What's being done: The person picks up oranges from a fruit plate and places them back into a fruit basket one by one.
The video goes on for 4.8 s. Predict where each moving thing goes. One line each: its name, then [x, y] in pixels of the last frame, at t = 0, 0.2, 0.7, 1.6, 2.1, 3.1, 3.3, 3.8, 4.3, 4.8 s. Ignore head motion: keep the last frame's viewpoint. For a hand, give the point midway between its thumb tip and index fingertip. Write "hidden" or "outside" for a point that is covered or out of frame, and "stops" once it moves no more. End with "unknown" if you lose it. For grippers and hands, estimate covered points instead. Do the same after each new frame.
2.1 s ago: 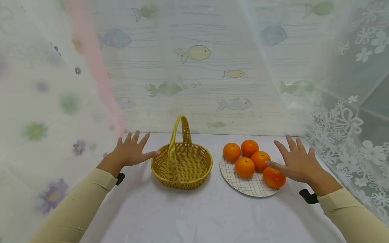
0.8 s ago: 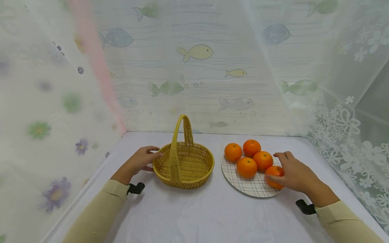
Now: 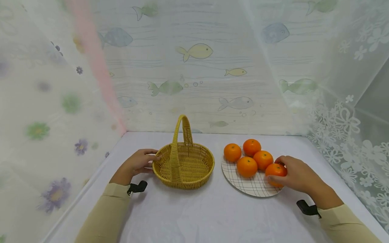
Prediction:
orange: [277, 175] [277, 171] [266, 162] [233, 153] [215, 156] [200, 165] [199, 167] stops
right hand: [269, 171] [270, 167] [260, 159] [227, 154] [208, 155] [195, 163] [194, 166] [194, 167] [198, 162] [213, 148]

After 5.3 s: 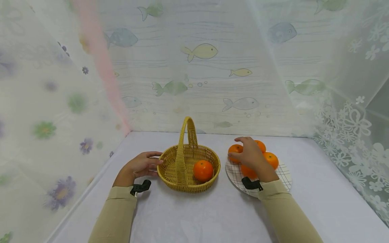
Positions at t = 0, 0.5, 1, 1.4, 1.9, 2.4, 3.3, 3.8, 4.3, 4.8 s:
orange: [236, 153] [236, 153] [236, 154] [236, 152] [234, 149] [229, 148] [217, 155] [212, 158] [210, 159] [207, 162]
right hand: [229, 147] [232, 150] [233, 151] [233, 150] [230, 147] [225, 145] [213, 153] [208, 156] [206, 158] [203, 162]

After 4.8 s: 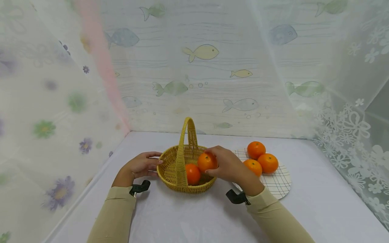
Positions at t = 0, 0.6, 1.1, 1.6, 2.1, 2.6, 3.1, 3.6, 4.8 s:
orange: [207, 163] [204, 168] [202, 172] [200, 173] stops
right hand: [203, 162] [200, 167] [199, 170] [198, 172] [197, 172] [198, 171] [203, 169] [219, 165] [247, 167]

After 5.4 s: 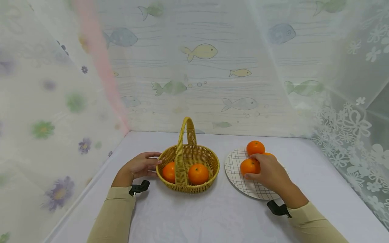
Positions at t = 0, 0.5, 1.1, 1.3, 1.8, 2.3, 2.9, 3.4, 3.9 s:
orange: [250, 168] [249, 166] [244, 163] [241, 162] [234, 160] [228, 159] [220, 157] [213, 156] [209, 157]
right hand: [246, 167] [245, 165] [239, 162] [236, 161] [229, 159] [223, 158] [215, 156] [208, 156] [204, 156]

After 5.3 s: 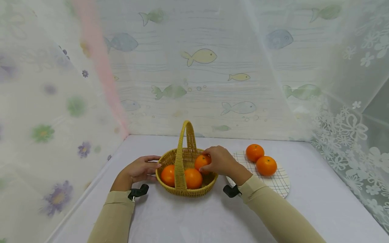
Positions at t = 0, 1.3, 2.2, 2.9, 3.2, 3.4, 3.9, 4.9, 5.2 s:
right hand: [199, 162] [202, 163] [220, 163] [245, 157] [254, 157] [258, 158] [261, 163] stops

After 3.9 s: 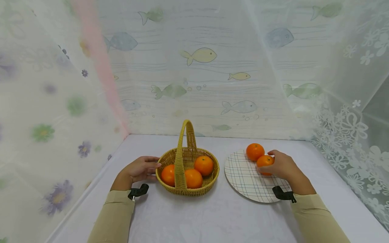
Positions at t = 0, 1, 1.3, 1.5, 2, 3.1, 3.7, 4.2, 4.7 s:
orange: [266, 165] [266, 165] [266, 164] [266, 164] [264, 160] [245, 154] [233, 154] [223, 160] [217, 163]
right hand: [261, 162] [263, 164] [263, 162] [262, 162] [259, 158] [239, 154] [227, 154] [218, 159] [212, 161]

